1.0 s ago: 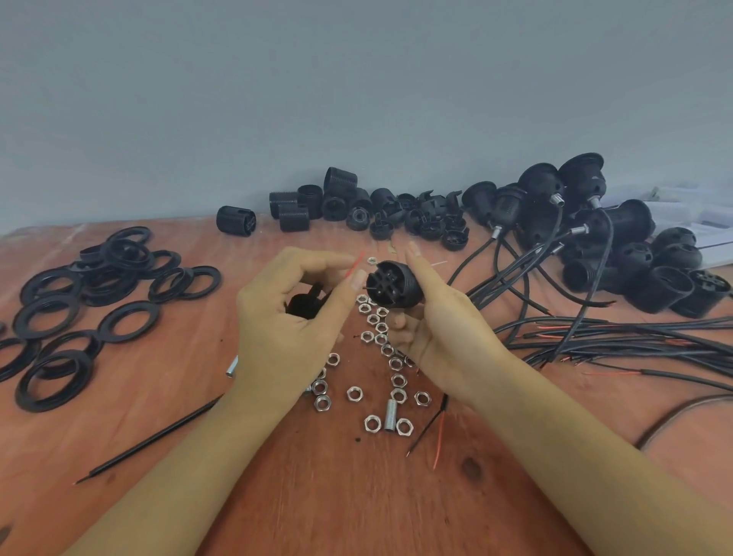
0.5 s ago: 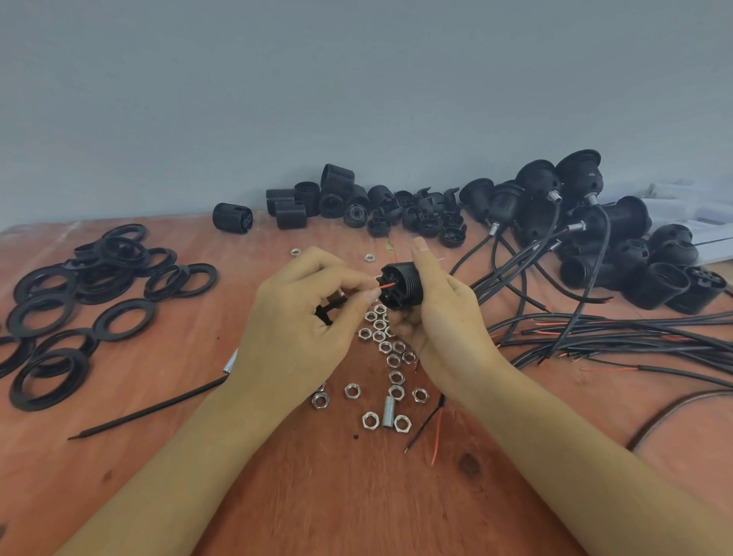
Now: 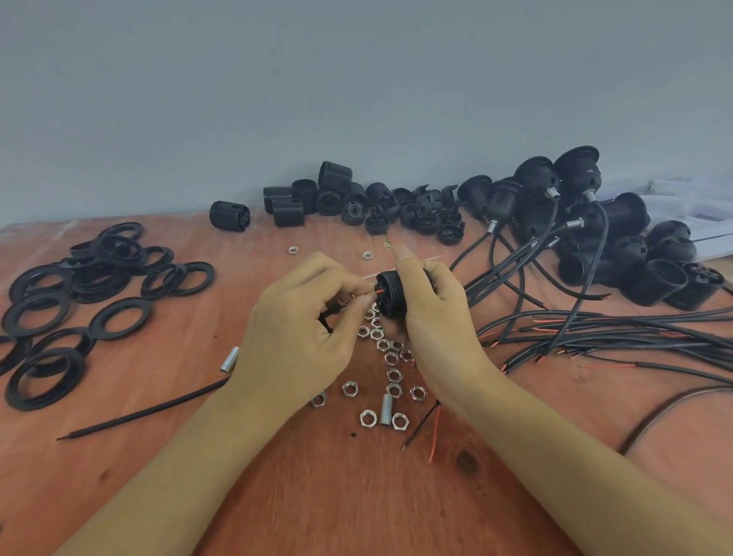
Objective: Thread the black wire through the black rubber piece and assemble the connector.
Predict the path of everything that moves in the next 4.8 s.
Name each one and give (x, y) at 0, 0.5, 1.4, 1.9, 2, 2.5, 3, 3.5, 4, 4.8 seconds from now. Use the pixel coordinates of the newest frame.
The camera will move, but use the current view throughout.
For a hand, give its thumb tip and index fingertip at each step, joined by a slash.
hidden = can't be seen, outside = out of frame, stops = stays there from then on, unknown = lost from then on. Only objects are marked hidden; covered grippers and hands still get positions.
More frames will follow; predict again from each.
black threaded socket body: (393, 293) (393, 292) (393, 291) (402, 259) (398, 262) (389, 265) (397, 274) (386, 297) (234, 185) (316, 241)
black socket cap with metal stem: (328, 315) (326, 311) (325, 309) (352, 283) (357, 285) (362, 292) (368, 293) (372, 312) (236, 225) (297, 266)
black two-core cable: (155, 408) (152, 416) (158, 402) (89, 484) (90, 489) (126, 460) (109, 463) (261, 415) (218, 374) (217, 382)
black plastic ring: (163, 281) (163, 281) (163, 281) (163, 281) (163, 281) (163, 281) (163, 281) (163, 281) (163, 281) (350, 235)
left hand: (364, 292)/(365, 294) (364, 289)/(371, 288) (385, 303)/(377, 276) (385, 292)/(389, 247) (394, 297)/(371, 237) (384, 308)/(361, 259) (366, 281)/(379, 267) (377, 299)/(388, 306) (217, 206)/(267, 213) (291, 251)/(308, 240)
right hand: (394, 252)/(393, 277) (392, 252)/(390, 275) (393, 250)/(388, 274) (424, 237)/(403, 201) (420, 243)/(398, 202) (401, 252)/(388, 204) (399, 228)/(385, 277) (393, 254)/(402, 289) (298, 252)/(286, 243) (365, 214)/(361, 240)

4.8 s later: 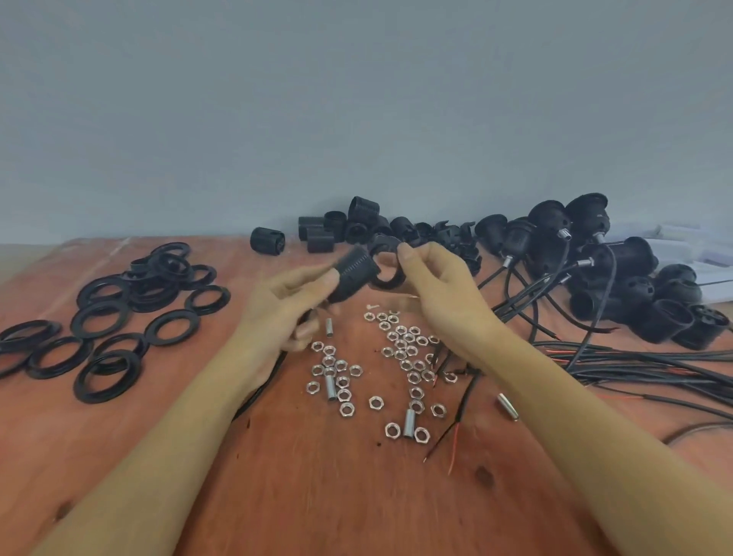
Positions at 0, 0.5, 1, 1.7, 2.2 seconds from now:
black threaded socket body: (355, 268) (398, 309) (393, 281) (410, 274) (532, 200)
black socket cap with metal stem: (337, 289) (372, 314) (366, 289) (389, 286) hidden
black two-core cable: (263, 386) (271, 403) (335, 313) (351, 316) hidden
black plastic ring: (387, 265) (430, 300) (422, 274) (435, 265) (536, 186)
left hand: (334, 275)/(347, 266) (392, 312)/(394, 299) (379, 299)/(386, 260) (406, 313)/(397, 248) (409, 362)/(418, 330)
right hand: (397, 246)/(391, 269) (427, 293)/(418, 278) (456, 247)/(417, 291) (404, 276)/(418, 254) (538, 175)/(563, 157)

